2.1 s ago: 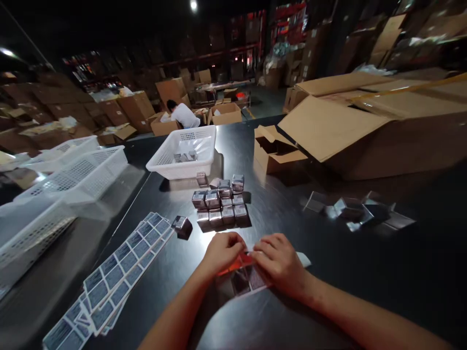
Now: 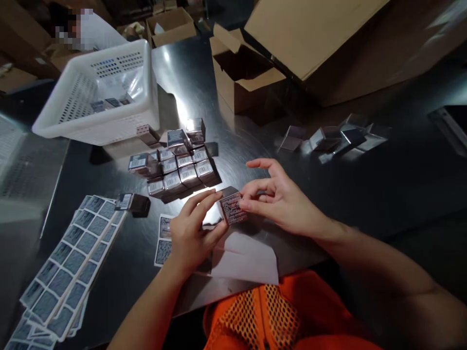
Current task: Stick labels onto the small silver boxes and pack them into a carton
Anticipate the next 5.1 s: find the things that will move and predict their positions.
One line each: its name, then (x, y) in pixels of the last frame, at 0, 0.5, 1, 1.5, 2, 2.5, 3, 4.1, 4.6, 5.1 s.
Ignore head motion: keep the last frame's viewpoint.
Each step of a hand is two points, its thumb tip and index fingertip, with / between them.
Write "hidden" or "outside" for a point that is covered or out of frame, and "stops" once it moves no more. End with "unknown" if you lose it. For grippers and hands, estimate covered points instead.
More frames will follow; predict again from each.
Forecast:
small silver box: (231, 205) (232, 206) (232, 207) (212, 197) (205, 187) (201, 189) (140, 177) (152, 192) (166, 184) (220, 207)
label sheet with white backing: (223, 255) (223, 255) (223, 255) (223, 255) (233, 230) (237, 236) (237, 236) (205, 214) (201, 223) (244, 271)
dark printed label: (233, 208) (234, 209) (234, 209) (213, 197) (205, 186) hidden hidden hidden hidden hidden
left hand: (224, 214)/(220, 195) (225, 214)/(220, 195) (226, 215)/(222, 195) (216, 208)/(201, 187) (207, 196)/(190, 181) (208, 197)/(185, 182) (156, 187)/(120, 180) (173, 197)/(123, 191) (181, 192)/(147, 180) (220, 222)/(208, 196)
right hand: (239, 204)/(247, 169) (237, 205)/(246, 171) (239, 203)/(247, 171) (235, 203)/(243, 180) (234, 209)/(223, 194) unknown

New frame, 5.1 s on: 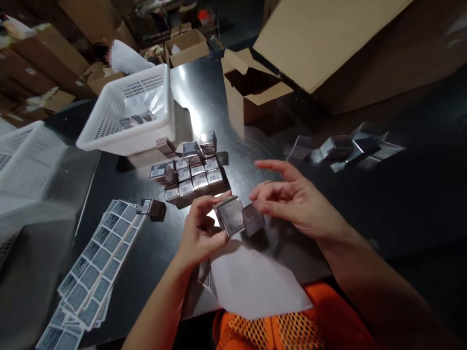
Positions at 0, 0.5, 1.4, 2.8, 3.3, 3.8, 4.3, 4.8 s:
small silver box: (230, 215) (238, 217) (239, 218) (238, 222) (314, 166) stops
label sheet with white backing: (252, 279) (252, 279) (252, 279) (252, 279) (252, 279) (228, 226) (226, 225) (243, 242)
dark printed label: (252, 219) (244, 220) (244, 220) (241, 225) hidden hidden hidden hidden
left hand: (230, 228)/(219, 204) (237, 226)/(223, 206) (238, 232)/(225, 208) (238, 235)/(227, 211) (203, 201)/(197, 193) (201, 200)/(201, 199) (205, 207)/(201, 209) (192, 212)/(197, 220)
right hand: (254, 204)/(254, 172) (250, 211)/(256, 175) (249, 211)/(254, 180) (243, 222)/(248, 180) (304, 172)/(308, 157) (215, 214)/(212, 203) (222, 223)/(223, 226) (210, 152)/(204, 101)

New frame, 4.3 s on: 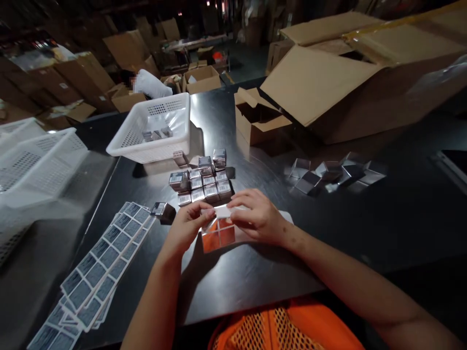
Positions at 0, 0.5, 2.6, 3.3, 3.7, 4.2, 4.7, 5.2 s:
small silver box: (219, 158) (220, 159) (230, 215) (237, 220) (244, 222) stops
label sheet with white backing: (233, 229) (248, 247) (237, 292) stops
dark printed label: hidden (220, 120) (263, 171) (255, 205) (249, 220) stops
left hand: (219, 210)/(213, 213) (204, 215)/(208, 223) (240, 223)/(243, 210) (236, 224)/(228, 204) (239, 227)/(232, 207) (241, 228)/(235, 209) stops
right hand: (232, 225)/(232, 228) (222, 166)/(221, 126) (242, 234)/(266, 183) (263, 207)/(267, 204) (254, 216)/(258, 187) (252, 218)/(257, 189) stops

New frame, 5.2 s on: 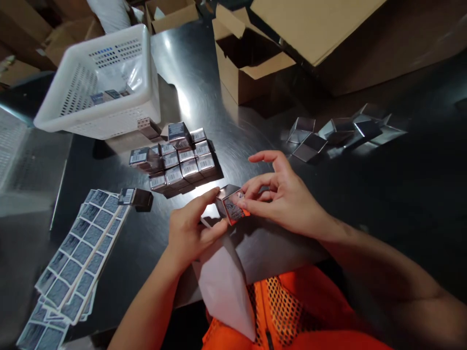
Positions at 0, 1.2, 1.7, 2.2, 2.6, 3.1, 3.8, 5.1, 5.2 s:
small silver box: (232, 204) (172, 178) (194, 185) (178, 191) (153, 183) (142, 178) (169, 176) (236, 206) (236, 207)
label sheet with white backing: (225, 284) (230, 257) (221, 282) (255, 239) (254, 238) (236, 211) (261, 292) stops
dark printed label: hidden hidden hidden hidden hidden hidden (211, 310) (238, 210) (238, 211)
left hand: (229, 214)/(221, 191) (185, 183)/(167, 173) (206, 193)/(185, 177) (198, 200)/(161, 180) (173, 183)/(146, 180) (160, 181)/(147, 189) (185, 182)/(161, 170) (229, 220)/(226, 189) (229, 220)/(226, 189)
right hand: (237, 204)/(247, 164) (217, 231)/(223, 203) (227, 240)/(227, 203) (223, 227)/(214, 230) (257, 202)/(238, 185) (220, 219)/(209, 218) (231, 322)/(225, 308) (242, 201)/(252, 164) (243, 202)/(253, 164)

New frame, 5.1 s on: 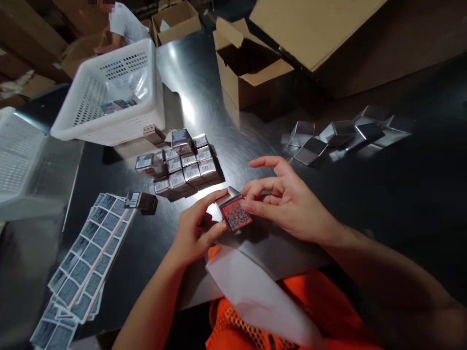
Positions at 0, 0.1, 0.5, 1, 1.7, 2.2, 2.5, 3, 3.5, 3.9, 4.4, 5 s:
small silver box: (233, 210) (234, 210) (234, 210) (234, 209) (243, 227) (280, 152) (292, 147) stops
label sheet with white backing: (257, 295) (257, 295) (257, 295) (257, 295) (257, 295) (257, 295) (241, 244) (260, 233) (264, 217) (265, 223) (265, 212) (238, 236)
dark printed label: (236, 214) (237, 214) (237, 214) (237, 213) (243, 228) hidden hidden hidden hidden hidden hidden hidden
left hand: (229, 223)/(226, 193) (229, 223)/(226, 193) (230, 223)/(226, 193) (230, 223)/(227, 193) (240, 239)/(236, 204) (183, 188)/(173, 177) (183, 195)/(180, 188) (223, 210)/(215, 202) (226, 209)/(216, 200) (229, 211)/(215, 194) (215, 200)/(215, 185) (197, 200)/(205, 202)
right hand: (240, 205)/(250, 169) (241, 205)/(251, 169) (241, 204)/(251, 170) (240, 206)/(251, 170) (246, 229)/(235, 180) (274, 164)/(271, 143) (217, 242)/(212, 214) (240, 199)/(231, 195) (229, 211)/(227, 197) (231, 206)/(231, 203) (228, 214)/(226, 214) (160, 191)/(114, 131)

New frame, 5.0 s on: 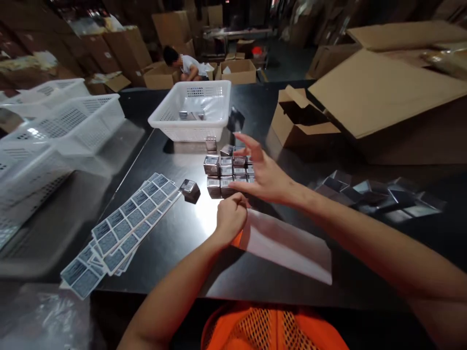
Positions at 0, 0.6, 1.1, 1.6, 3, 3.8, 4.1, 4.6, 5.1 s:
small silver box: (212, 164) (260, 187) (269, 215) (277, 222) (276, 222) (275, 223) (247, 203) (236, 190) (230, 188)
label sheet with white backing: (281, 243) (291, 277) (291, 277) (291, 277) (291, 277) (291, 277) (291, 277) (305, 253) (290, 233)
dark printed label: (236, 120) (270, 181) (301, 214) (289, 224) (282, 225) (283, 227) (254, 201) (243, 189) (236, 186)
left hand: (240, 205)/(248, 208) (267, 206)/(247, 183) (264, 222)/(265, 205) (263, 227)/(270, 210) (266, 227)/(270, 210) (270, 228)/(271, 213) (260, 212)/(243, 192) (252, 201)/(229, 185) (248, 196)/(222, 185)
right hand: (231, 185)/(230, 137) (270, 202)/(269, 197) (308, 212)/(319, 197) (294, 221)/(298, 199) (291, 220)/(298, 201) (284, 221)/(301, 196) (283, 218)/(294, 199) (290, 222)/(290, 209) (251, 233)/(250, 219)

